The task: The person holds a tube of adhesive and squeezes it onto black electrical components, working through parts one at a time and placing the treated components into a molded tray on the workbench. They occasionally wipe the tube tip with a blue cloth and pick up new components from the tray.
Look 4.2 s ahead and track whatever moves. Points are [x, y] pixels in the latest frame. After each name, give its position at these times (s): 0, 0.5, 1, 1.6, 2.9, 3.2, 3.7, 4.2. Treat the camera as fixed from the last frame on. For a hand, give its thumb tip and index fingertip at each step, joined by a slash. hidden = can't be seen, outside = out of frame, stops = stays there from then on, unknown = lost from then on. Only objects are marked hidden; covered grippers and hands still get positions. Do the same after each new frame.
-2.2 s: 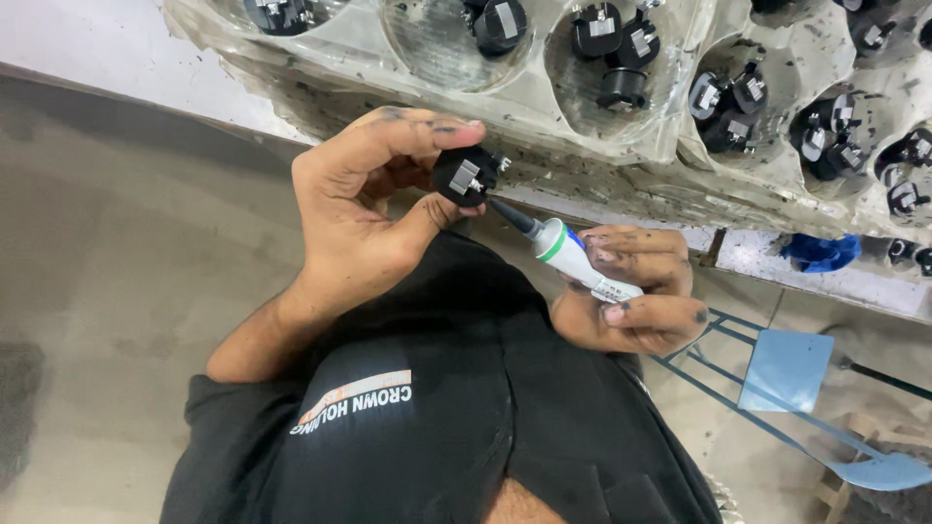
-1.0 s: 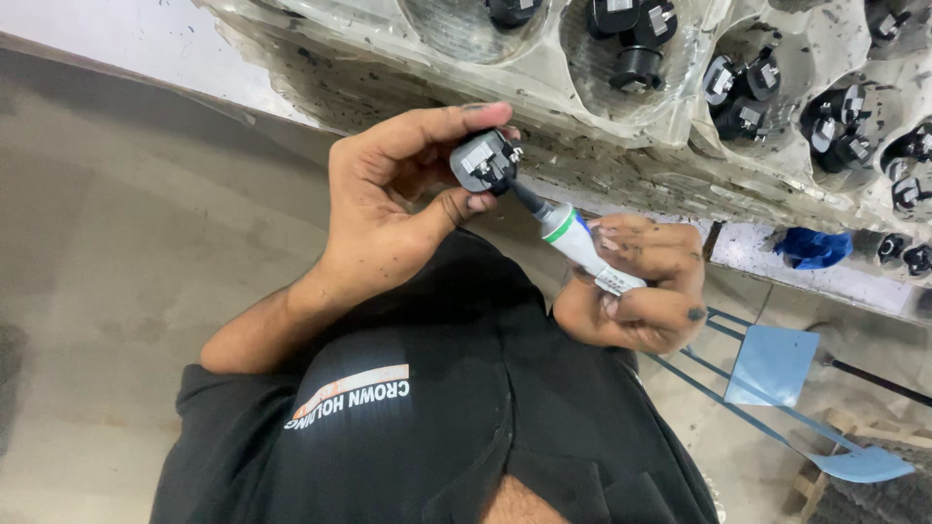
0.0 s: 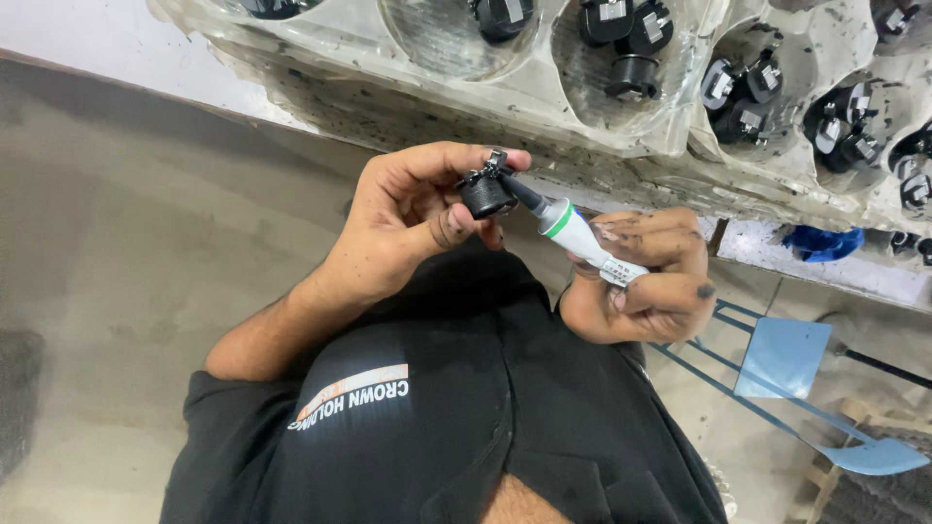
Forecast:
white adhesive tube with black nozzle: [574, 234] [629, 230] [624, 215] [677, 246] [569, 238] [574, 235] [564, 236] [562, 236]
black round electrical component: [488, 189] [447, 43] outside hidden outside stops
black round electrical component: [504, 16] [504, 16] [504, 16] [531, 19] [479, 162] [478, 155] [479, 155] [472, 148]
left hand: [463, 218]/[486, 170] [417, 96]/[413, 27] [420, 31]/outside [495, 55]/outside [480, 180]/[478, 117] [476, 178]/[485, 111] [474, 185]/[485, 111] [472, 177]/[473, 112]
right hand: [575, 232]/[628, 279] [622, 241]/[684, 279] [618, 227]/[679, 264] [661, 252]/[710, 293] [566, 256]/[635, 276] [571, 242]/[626, 277] [567, 255]/[605, 283] [558, 252]/[607, 283]

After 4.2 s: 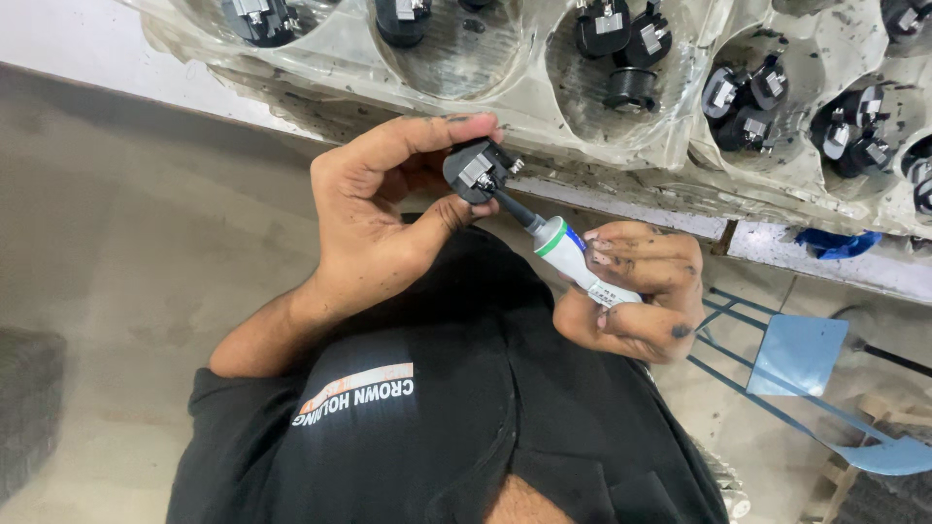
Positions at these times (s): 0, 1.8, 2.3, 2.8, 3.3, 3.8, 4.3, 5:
white adhesive tube with black nozzle: [568, 252] [643, 269] [616, 255] [619, 255] [567, 236] [560, 257] [551, 248] [547, 241]
black round electrical component: [478, 170] hidden [474, 44] stops
black round electrical component: [476, 3] hidden hidden outside [447, 189] [460, 187] [464, 183] [466, 175]
right hand: [564, 268]/[613, 299] [633, 288]/[684, 320] [607, 273]/[664, 304] [611, 265]/[659, 302] [563, 252]/[625, 273] [561, 301]/[602, 292] [575, 246]/[595, 286] [556, 241]/[591, 282]

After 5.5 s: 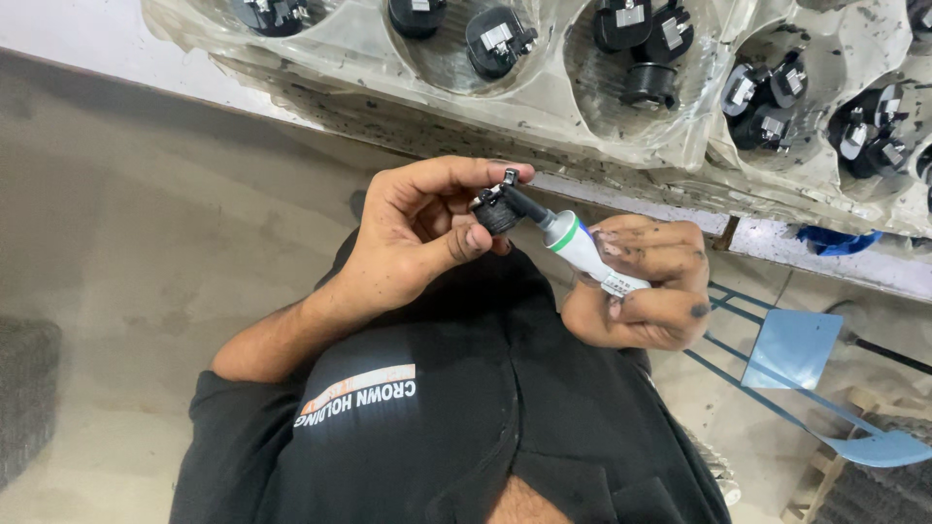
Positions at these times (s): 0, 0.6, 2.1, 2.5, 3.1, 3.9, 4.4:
white adhesive tube with black nozzle: [581, 247] [581, 246] [651, 229] [653, 229] [655, 243] [688, 243] [598, 244]
black round electrical component: [497, 207] [493, 204] outside stops
black round electrical component: [622, 22] [622, 22] [622, 22] [622, 22] [608, 52] [583, 107] [496, 166]
right hand: [587, 247]/[625, 291] [584, 251]/[633, 287] [642, 235]/[696, 276] [645, 236]/[695, 274] [650, 253]/[695, 292] [677, 250]/[720, 294] [588, 257]/[653, 280]

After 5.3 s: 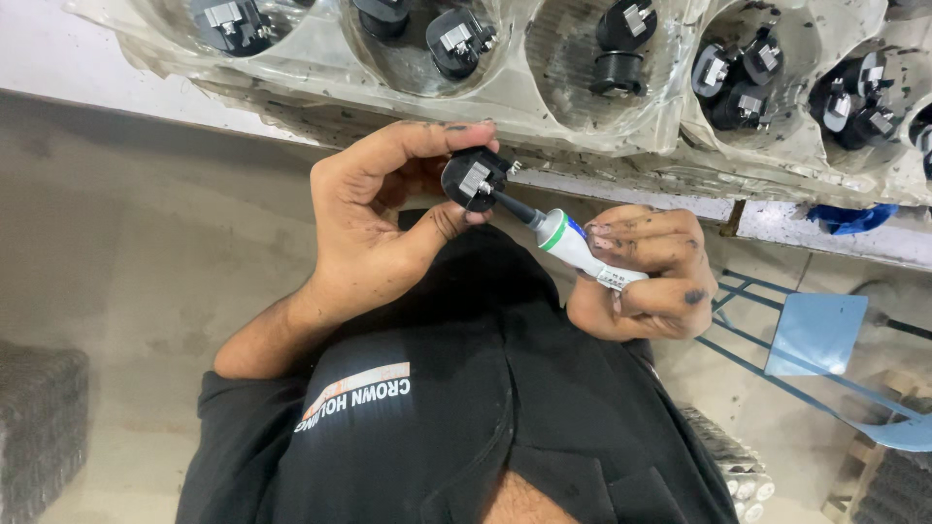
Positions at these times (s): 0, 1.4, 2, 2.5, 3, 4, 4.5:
white adhesive tube with black nozzle: [572, 245] [593, 245] [713, 269] [769, 279] [774, 336] outside outside
black round electrical component: [475, 178] [505, 199] [583, 101] [548, 39] hidden hidden hidden
left hand: [475, 200]/[475, 142] [484, 224]/[504, 180] [557, 131]/[572, 72] [516, 76]/[506, 33] [612, 157]/[587, 162] [830, 339]/[838, 325] [917, 249]/outside
right hand: [595, 238]/[620, 285] [599, 239]/[637, 281] [702, 280]/[752, 315] [762, 288]/[804, 324] [772, 343]/[804, 370] outside outside

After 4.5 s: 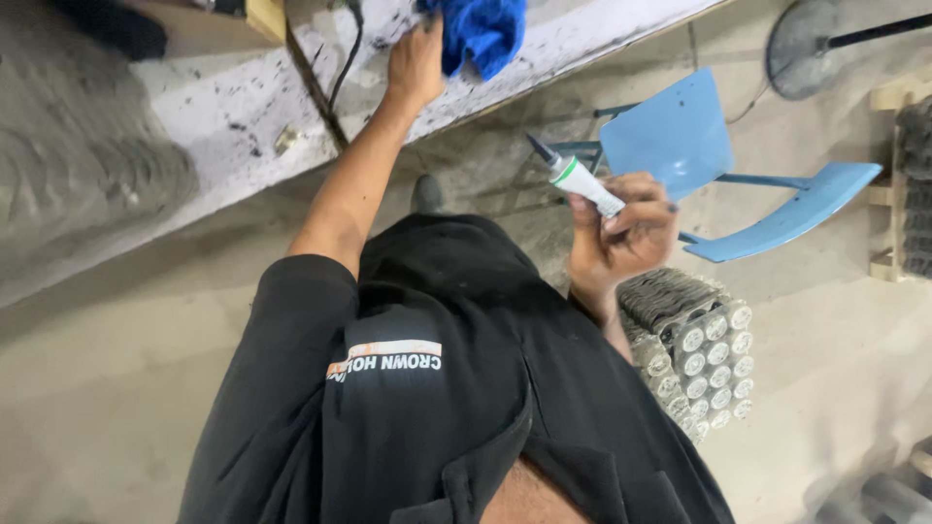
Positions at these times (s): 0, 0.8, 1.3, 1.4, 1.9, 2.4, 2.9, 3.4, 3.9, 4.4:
white adhesive tube with black nozzle: [582, 183] [476, 84] [423, 102] [423, 100] [407, 110] [409, 138] [405, 147] [412, 147] stops
blue cloth: [479, 33] [428, 81] [370, 96] [363, 91] [363, 99] [363, 118] [377, 126] [386, 127] [372, 142] [378, 144]
left hand: [447, 45]/outside [432, 34]/[416, 8] [364, 87]/[334, 45] [365, 92]/[340, 52] [362, 109]/[348, 102] [351, 123]/[333, 95] [352, 125]/[349, 119] [363, 124]/[360, 116] [358, 121]/[355, 127] [363, 121]/[360, 129]
right hand: [576, 198]/[616, 222] [460, 65]/[498, 67] [415, 98]/[431, 82] [416, 100]/[425, 81] [415, 114]/[418, 96] [430, 183]/[427, 151] [415, 157]/[425, 170] [411, 173]/[417, 176] [418, 164]/[420, 179] [412, 178]/[411, 175]

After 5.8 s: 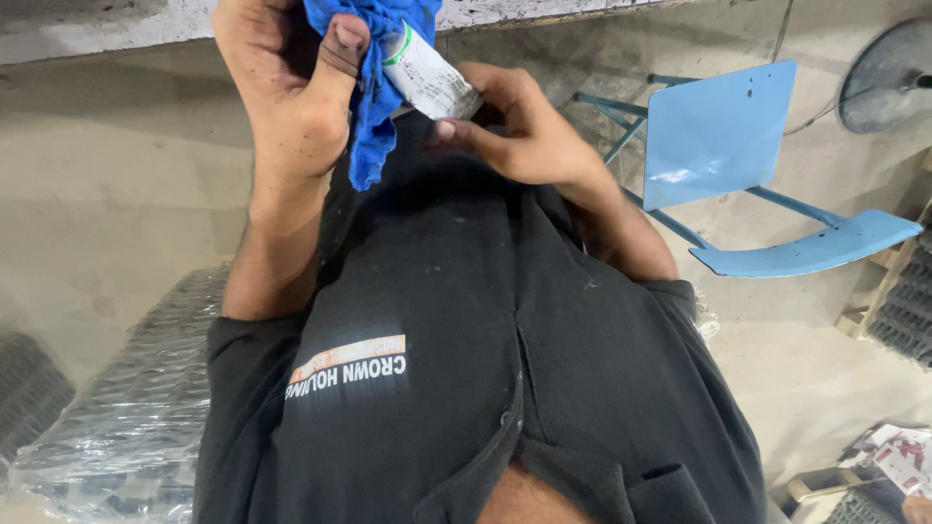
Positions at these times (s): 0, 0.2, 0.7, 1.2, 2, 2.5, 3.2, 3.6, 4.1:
white adhesive tube with black nozzle: [428, 76] [431, 85] [440, 96] [453, 105] [445, 96] [474, 90] [476, 97] [503, 106] [478, 119]
blue cloth: [373, 55] [376, 61] [393, 69] [402, 67] [375, 119] [406, 139] [387, 134] [443, 114] [413, 133]
left hand: [362, 14]/[344, 7] [366, 23]/[348, 16] [385, 50]/[369, 27] [398, 63]/[374, 46] [363, 19]/[362, 45] [403, 47]/[409, 70] [385, 28]/[393, 58] [464, 62]/[436, 79] [414, 24]/[400, 51]
right hand: [438, 127]/[423, 101] [457, 142]/[426, 127] [458, 141]/[446, 157] [485, 119]/[458, 133] [466, 200]/[485, 166] [469, 128]/[538, 99] [450, 186]/[476, 144] [499, 147]/[516, 150] [476, 196]/[485, 188]

